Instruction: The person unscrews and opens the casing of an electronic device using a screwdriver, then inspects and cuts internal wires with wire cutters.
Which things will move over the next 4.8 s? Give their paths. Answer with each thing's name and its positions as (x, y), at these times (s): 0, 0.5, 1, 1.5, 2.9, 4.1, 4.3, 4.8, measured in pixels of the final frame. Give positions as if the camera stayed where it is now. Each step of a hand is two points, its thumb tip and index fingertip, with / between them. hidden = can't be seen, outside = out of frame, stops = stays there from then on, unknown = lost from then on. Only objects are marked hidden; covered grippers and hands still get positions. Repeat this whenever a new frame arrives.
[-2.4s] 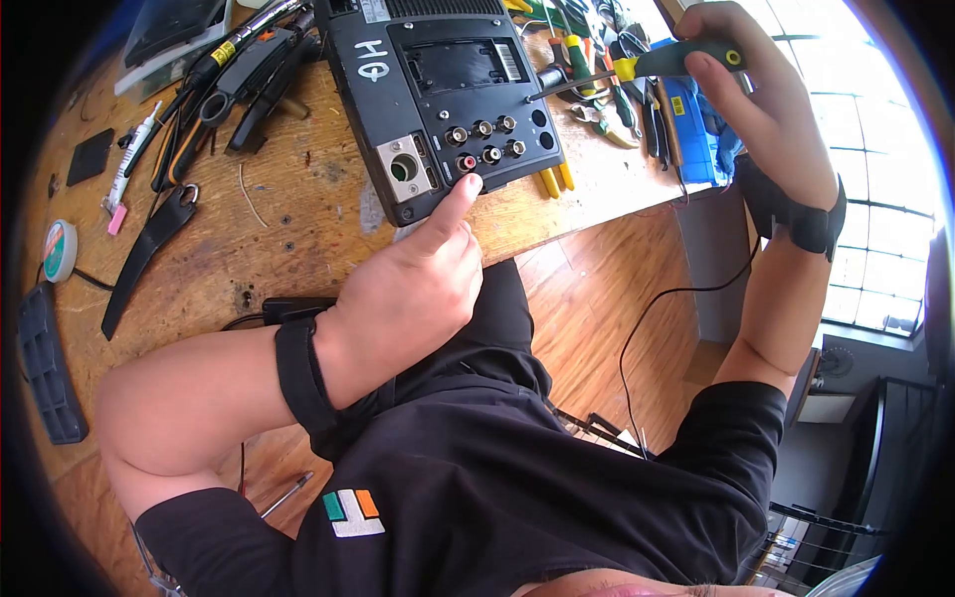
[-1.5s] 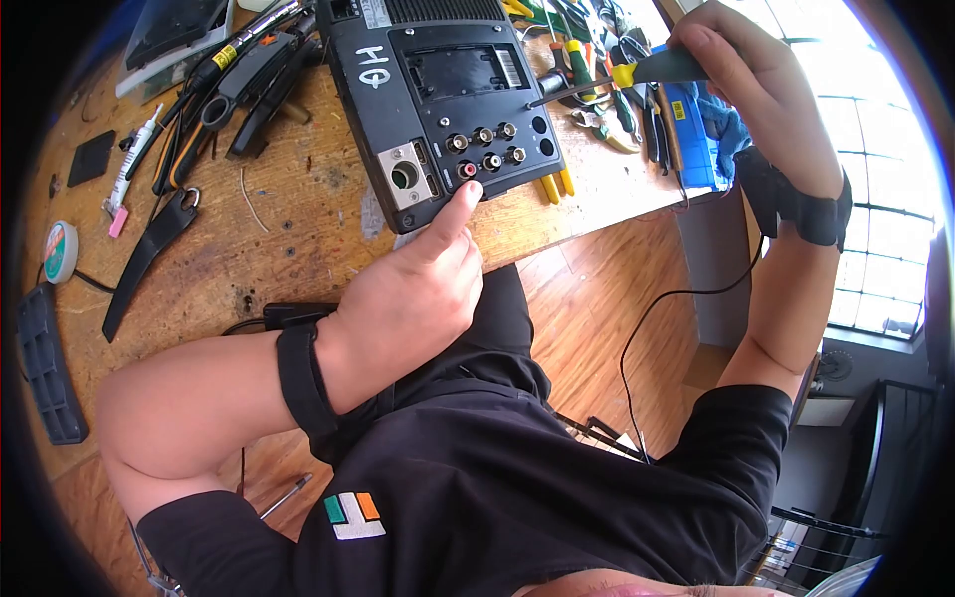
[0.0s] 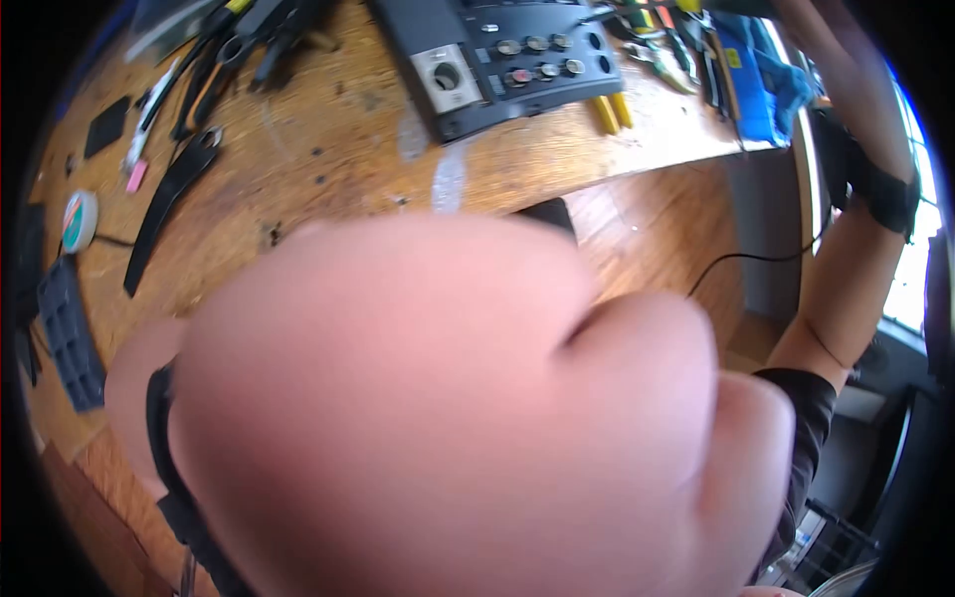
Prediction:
green and yellow screwdriver: (689, 4) outside hidden hidden outside outside stops
left hand: (629, 368)/(616, 348) (529, 375)/(499, 358) (631, 398)/(620, 378) (632, 390)/(617, 368) (534, 252)/(553, 231) (529, 233)/(510, 230) (526, 230)/(506, 230) (521, 224)/(500, 231)
right hand: outside outside outside (770, 10)/outside outside outside stops

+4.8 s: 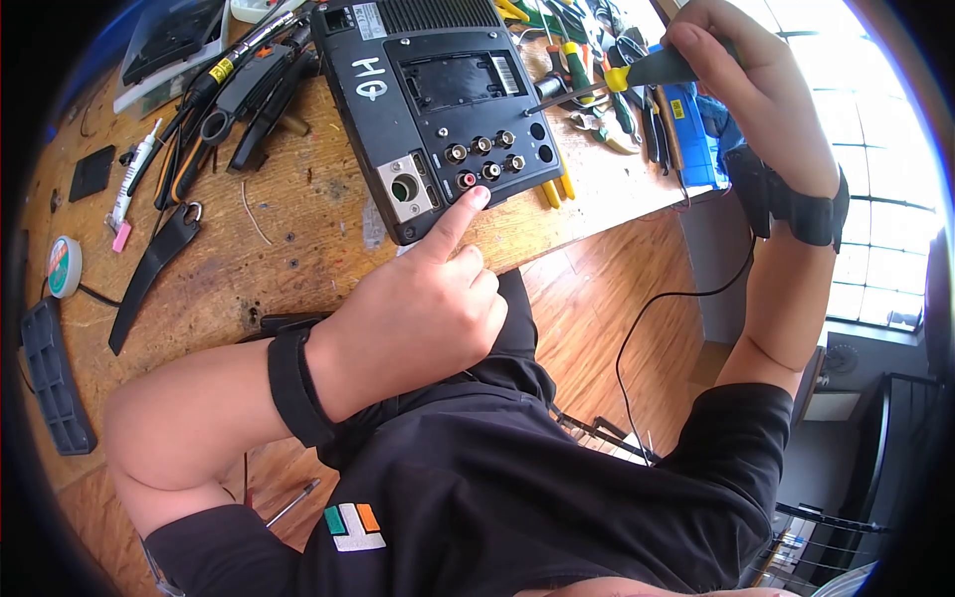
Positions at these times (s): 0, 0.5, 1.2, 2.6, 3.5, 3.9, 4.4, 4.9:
right hand: (674, 32)/(674, 53) (677, 38)/(678, 55) (682, 68)/(674, 46) (686, 72)/(689, 52) stops

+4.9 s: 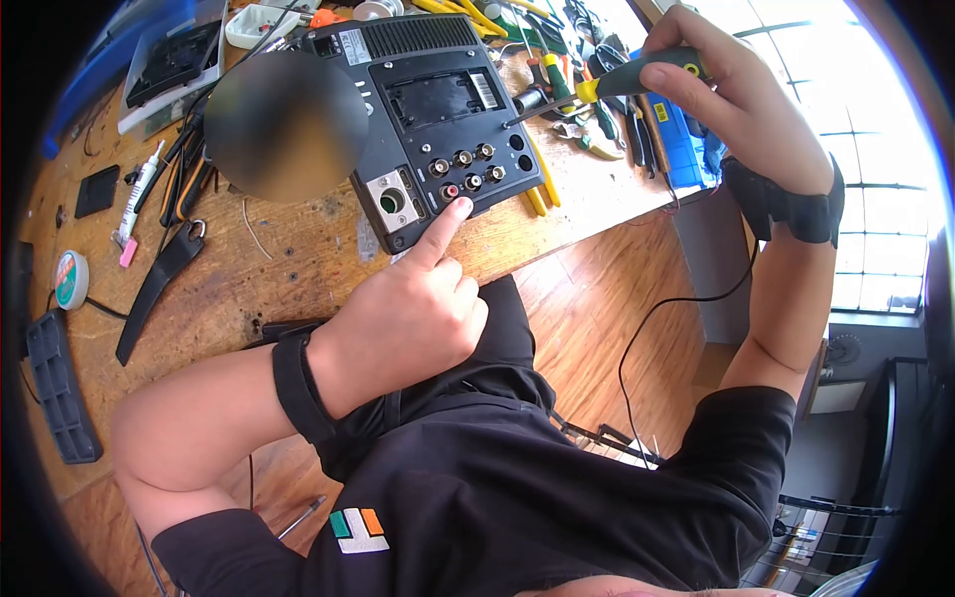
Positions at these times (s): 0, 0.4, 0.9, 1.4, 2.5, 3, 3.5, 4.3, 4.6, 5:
green and yellow screwdriver: (601, 87) (604, 95) (802, 191) (838, 176) hidden hidden (729, 36) outside outside outside
left hand: (460, 309)/(438, 316) (463, 319)/(444, 320) (557, 344)/(550, 321) (540, 291)/(538, 269) (534, 290)/(530, 275) (542, 304)/(546, 275) (521, 295)/(518, 275) (522, 295)/(513, 276) (519, 298)/(512, 275) (517, 301)/(511, 278)
right hand: (650, 80)/(655, 62) (636, 82)/(623, 61) (775, 162)/(761, 135) (794, 148)/(785, 124) (731, 181)/(726, 129) (703, 184)/(702, 132) (682, 28)/(663, 10) outside outside outside

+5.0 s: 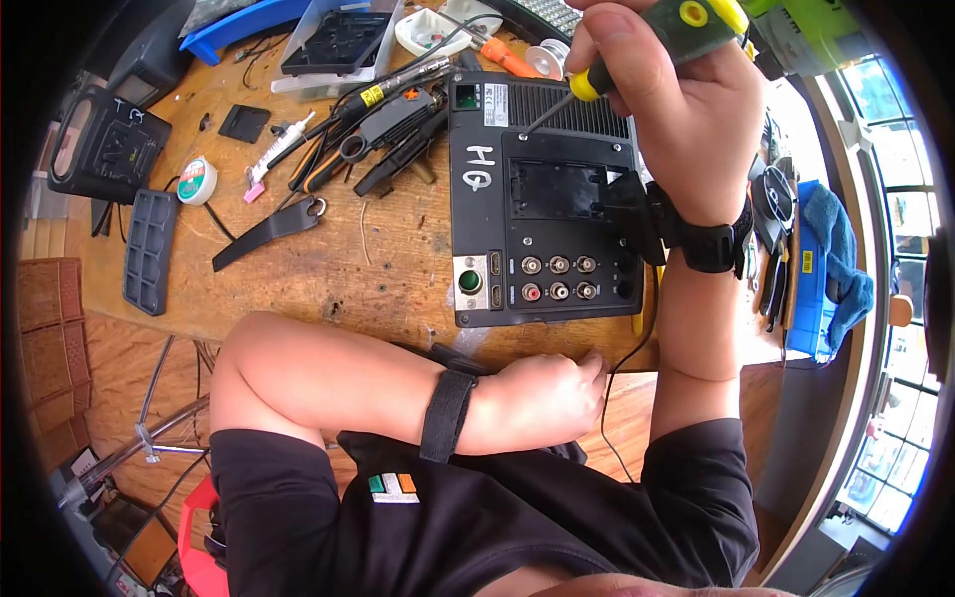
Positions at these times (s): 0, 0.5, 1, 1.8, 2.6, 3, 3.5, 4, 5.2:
green and yellow screwdriver: (598, 78) (588, 79) (584, 77) (577, 79) (549, 71) (563, 68) stops
right hand: (587, 15)/(582, 3) (553, 29)/outside (544, 47)/outside outside outside outside (592, 12)/outside (600, 20)/outside (608, 22)/outside

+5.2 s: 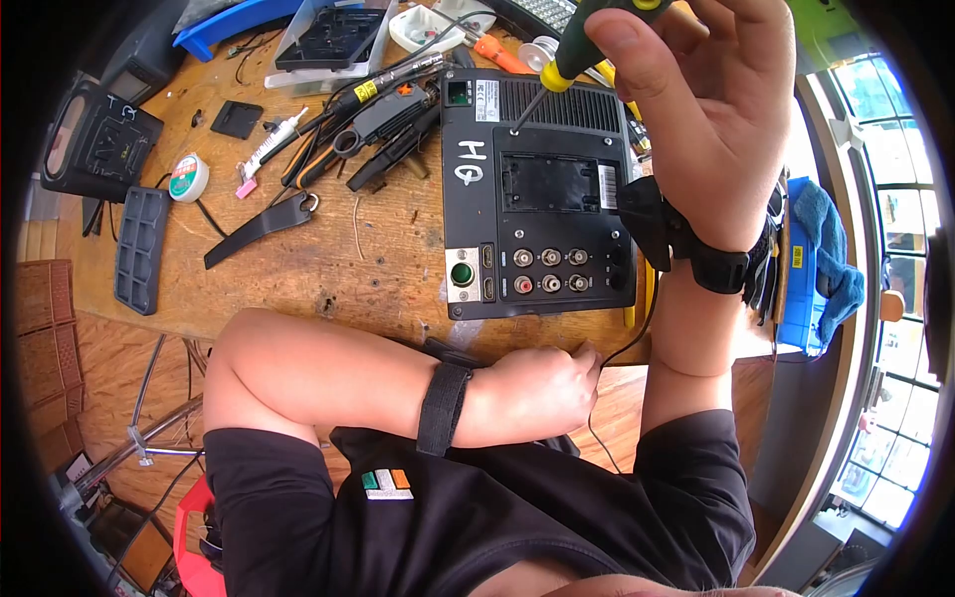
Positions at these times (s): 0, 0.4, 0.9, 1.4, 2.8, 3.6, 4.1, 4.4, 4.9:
green and yellow screwdriver: (566, 66) (566, 65) (568, 64) (566, 70) (569, 61) (567, 66) (568, 68) (576, 60) (669, 71)
right hand: (607, 19)/outside (608, 19)/outside (597, 9)/outside (587, 26)/outside (590, 15)/outside (589, 22)/outside (599, 38)/outside (603, 19)/outside (712, 19)/outside

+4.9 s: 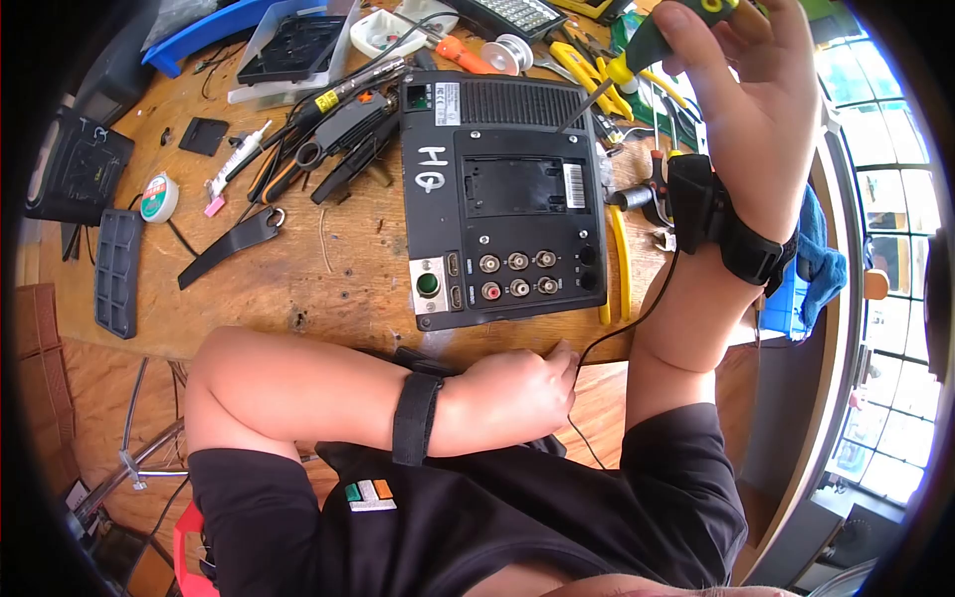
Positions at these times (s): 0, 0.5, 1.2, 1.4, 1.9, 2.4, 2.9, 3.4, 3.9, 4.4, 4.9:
green and yellow screwdriver: (630, 61) (653, 69) (651, 78) (656, 82) (647, 81) (651, 85) (649, 90) (651, 92) (689, 108) (725, 133) (691, 106)
left hand: (539, 396)/(542, 376) (540, 398)/(537, 383) (541, 398)/(539, 381) (541, 398)/(539, 381) (541, 396)/(543, 378) (542, 396)/(542, 378) (542, 397)/(541, 380) (543, 397)/(543, 378) (541, 434)/(550, 402) (537, 98)/(514, 50) (538, 151)/(537, 72)
right hand: (674, 4)/outside (689, 21)/outside (697, 18)/outside (692, 10)/outside (672, 10)/outside (690, 7)/(677, 0) (697, 7)/(679, 13) (708, 7)/(684, 14) (710, 13)/(696, 40) (768, 56)/(745, 60) (723, 24)/(714, 38)

